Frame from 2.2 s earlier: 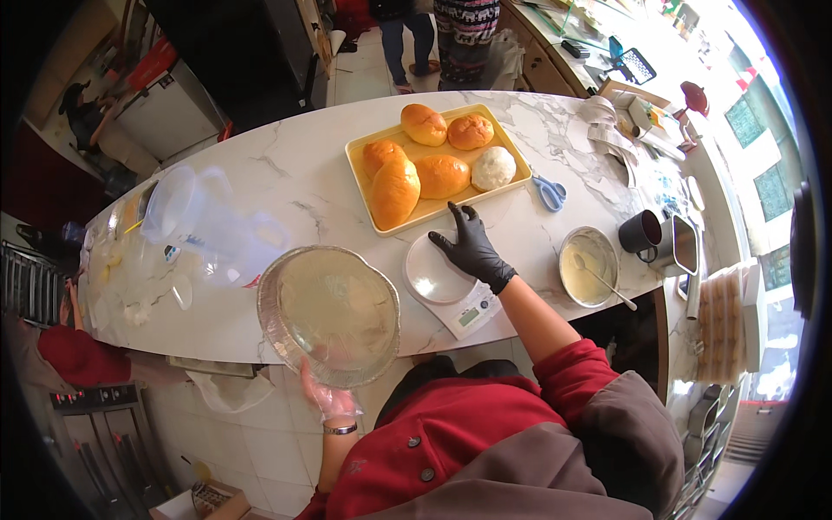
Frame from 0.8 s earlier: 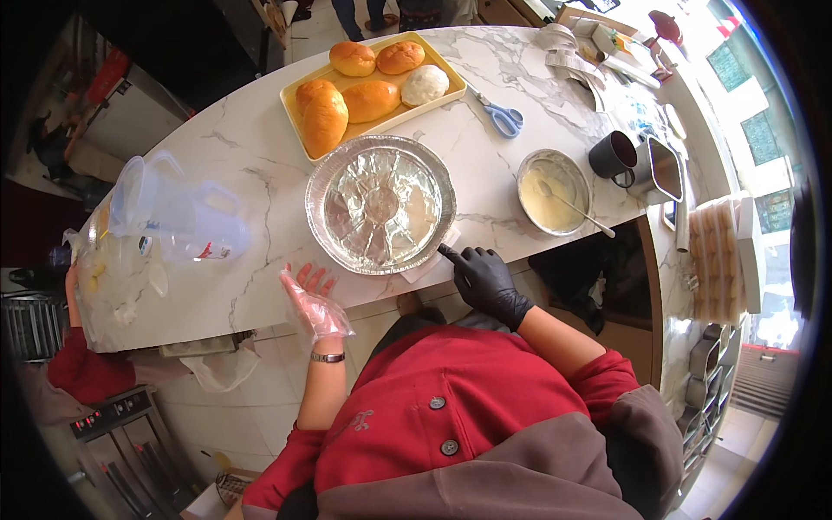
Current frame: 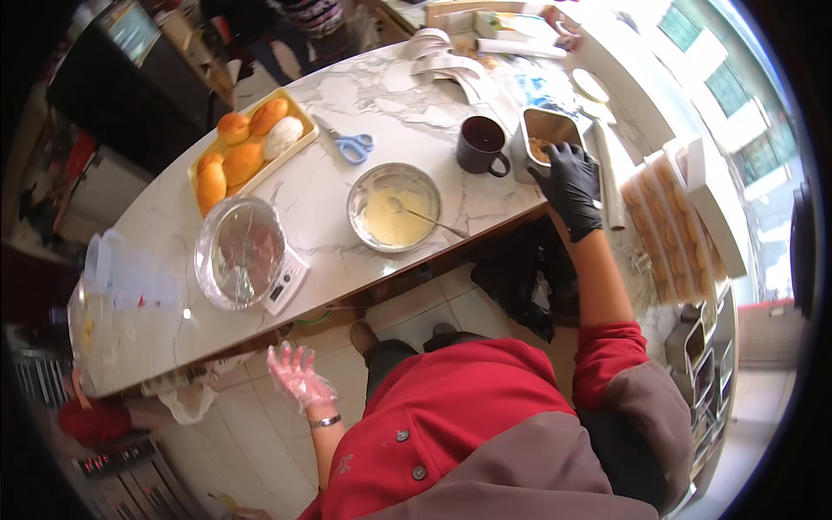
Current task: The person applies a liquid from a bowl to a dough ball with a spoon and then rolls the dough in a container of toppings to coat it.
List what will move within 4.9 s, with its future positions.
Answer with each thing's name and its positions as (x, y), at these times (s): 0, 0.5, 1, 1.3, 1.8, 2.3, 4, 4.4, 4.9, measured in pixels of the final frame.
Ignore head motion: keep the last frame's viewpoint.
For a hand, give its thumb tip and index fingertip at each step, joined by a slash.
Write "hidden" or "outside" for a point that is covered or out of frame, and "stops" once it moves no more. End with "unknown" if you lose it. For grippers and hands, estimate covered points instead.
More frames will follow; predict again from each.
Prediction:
metal container of almond flakes: (547, 146) (498, 163) (253, 209) (226, 225) stops
left hand: (272, 360)/(271, 349) (288, 397)/(288, 387) (268, 424)/(270, 414) (264, 429)/(267, 421) (252, 410)/(255, 403) (256, 409)/(257, 400) (264, 411)/(264, 403) stops
right hand: (533, 167)/(544, 155) (551, 157)/(548, 150) (324, 186)/(316, 188) (315, 182)/(315, 172) (301, 165)/(309, 163) (317, 179)/(298, 171) (320, 165)/(315, 155) (317, 167)/(312, 158) (262, 199)/(249, 194)

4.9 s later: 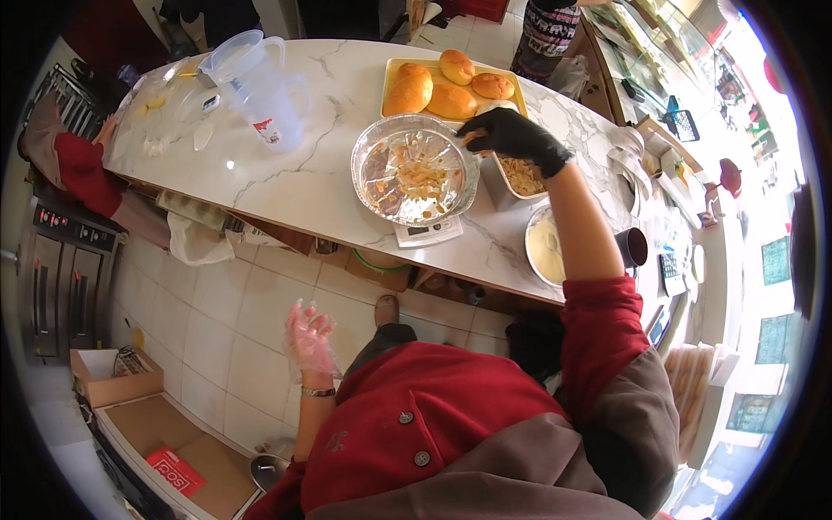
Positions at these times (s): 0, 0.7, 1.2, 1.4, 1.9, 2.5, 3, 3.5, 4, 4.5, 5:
left hand: (297, 314)/(297, 304) (299, 312)/(300, 302) (299, 315)/(299, 305) (300, 312)/(300, 302) (301, 314)/(301, 303) (303, 314)/(304, 305) (302, 312)/(305, 304) (301, 315)/(302, 306) (298, 317)/(300, 308) (302, 286)/(308, 280) (313, 240)/(318, 238)
right hand: (474, 149)/(462, 135) (519, 169)/(518, 162) (506, 145)/(502, 138) (441, 190)/(432, 169) (433, 176)/(426, 168) (549, 130)/(544, 122) (535, 168)/(525, 159) (462, 166)/(456, 162) (451, 160)/(444, 158) (454, 262)/(449, 250) (447, 213)/(448, 211)

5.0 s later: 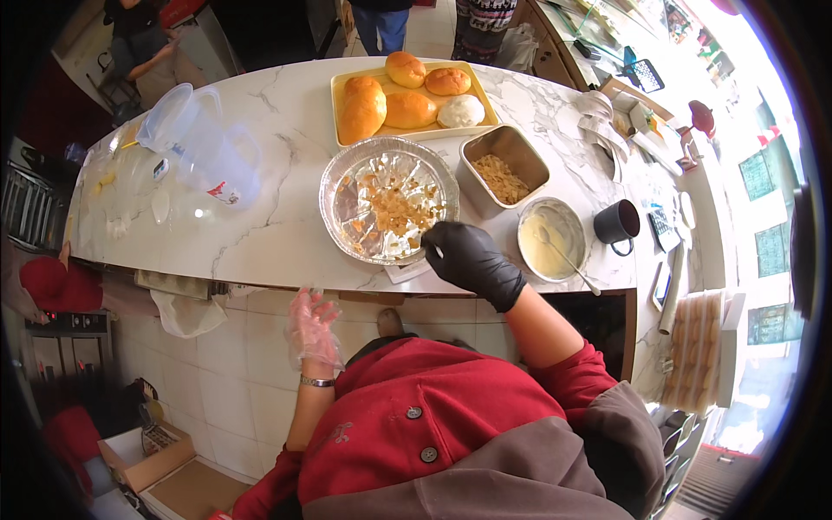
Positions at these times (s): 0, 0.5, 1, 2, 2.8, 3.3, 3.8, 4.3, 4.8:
golden oval bun: (410, 109) (410, 109) (410, 109) (410, 109) (410, 109) (417, 118) (410, 83) (405, 90) (405, 90)
left hand: (302, 295)/(305, 289) (294, 277)/(297, 271) (291, 262)/(295, 255) (378, 110)/(393, 120) (404, 93)/(405, 108) (412, 135)/(413, 102) (423, 97)/(392, 82) (411, 90)/(413, 124) (401, 94)/(417, 130)
right hand: (432, 241)/(432, 238) (447, 291)/(437, 258) (447, 286)/(443, 250) (530, 89)/(513, 93) (454, 95)/(460, 101) (458, 99)/(459, 109) (456, 101)/(459, 109) (465, 96)/(467, 113) (466, 96)/(467, 116)

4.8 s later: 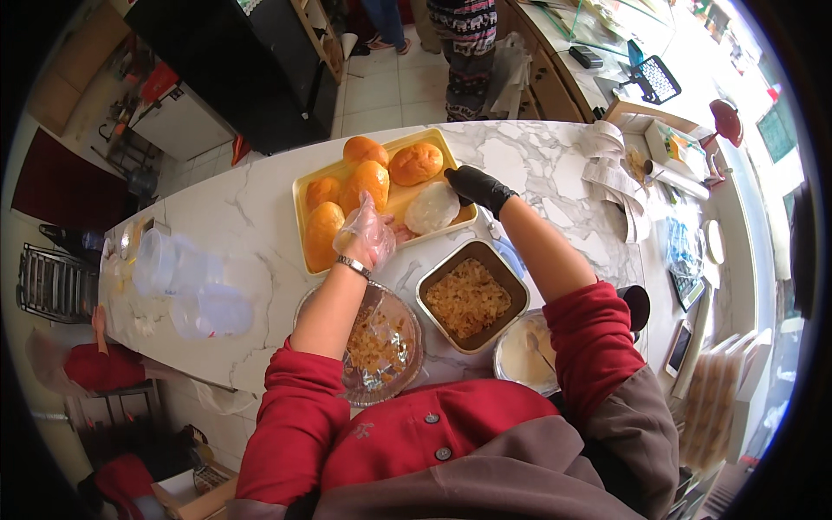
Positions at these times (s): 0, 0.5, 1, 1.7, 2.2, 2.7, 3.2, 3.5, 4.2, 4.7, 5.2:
white cream-coated bun: (432, 208) (418, 191) (342, 255) (290, 370) (309, 353) (320, 346) (330, 344) (335, 347) (340, 346) (325, 349) (318, 350)
left hand: (365, 190)/(396, 217) (355, 186)/(407, 186) (278, 258)/(343, 217) (266, 382)/(292, 344) (280, 358)/(315, 321) (288, 344)/(323, 310) (299, 338)/(331, 307) (303, 342)/(335, 309) (306, 345)/(342, 314) (296, 350)/(329, 320) (289, 347)/(322, 321)
right hand: (442, 171)/(450, 190) (446, 152)/(442, 169) (391, 162)/(369, 169) (386, 347)/(369, 340) (333, 340)/(325, 332) (324, 345)/(317, 339) (324, 321)/(323, 316) (330, 311)/(327, 304) (321, 308)/(314, 306) (395, 322)/(382, 294) (390, 342)/(372, 329)

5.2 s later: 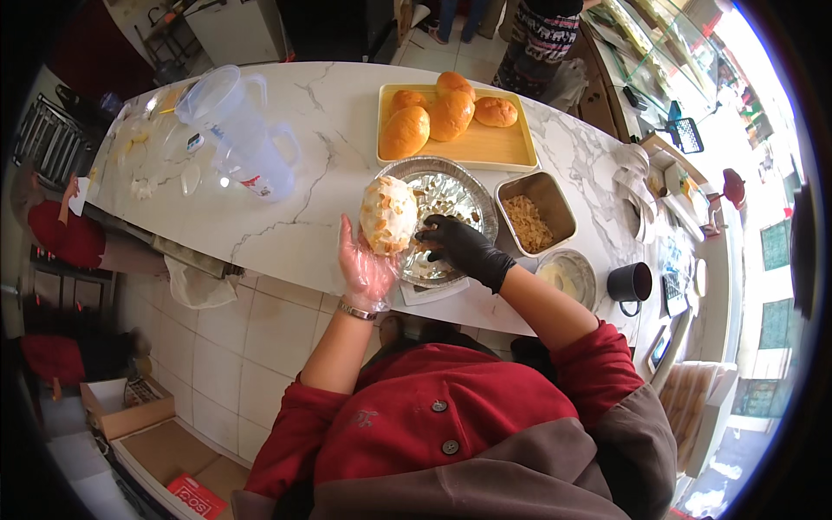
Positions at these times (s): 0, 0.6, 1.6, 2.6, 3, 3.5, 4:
white cream-coated bun: (387, 216) (406, 207) (398, 213) (398, 203) (420, 206) (428, 213) (426, 213)
left hand: (341, 216)/(383, 202) (364, 206)/(401, 192) (355, 213)/(396, 196) (357, 205)/(397, 184) (391, 200)/(428, 182) (385, 198)/(426, 189) (382, 202)/(425, 188)
right hand: (430, 252)/(417, 233) (438, 204)/(427, 197) (462, 237)/(455, 213) (456, 212)/(448, 205) (454, 195)/(444, 179) (445, 197)/(431, 184) (451, 168)/(436, 164)

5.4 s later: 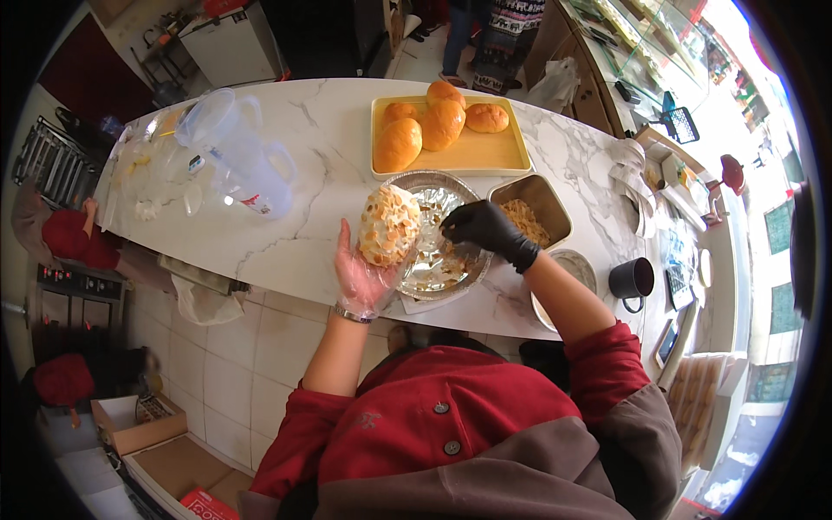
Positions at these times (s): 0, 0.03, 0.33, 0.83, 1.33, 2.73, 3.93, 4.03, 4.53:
white cream-coated bun: (389, 226) (392, 226) (411, 229) (419, 231) (419, 233) (393, 208) (427, 222) stops
left hand: (342, 220)/(388, 205) (345, 220)/(391, 206) (361, 218)/(411, 207) (371, 221)/(415, 211) (371, 223)/(410, 213) (352, 201)/(393, 189) (393, 207)/(420, 193) (393, 211)/(418, 197) (398, 215)/(419, 198)
right hand: (450, 237)/(445, 229) (452, 227)/(446, 219) (443, 195)/(434, 186) (435, 185)/(423, 182) (441, 182)/(427, 175) (444, 283)/(437, 283) (422, 208)/(412, 201) (418, 207)/(410, 203) (420, 187)/(408, 188)

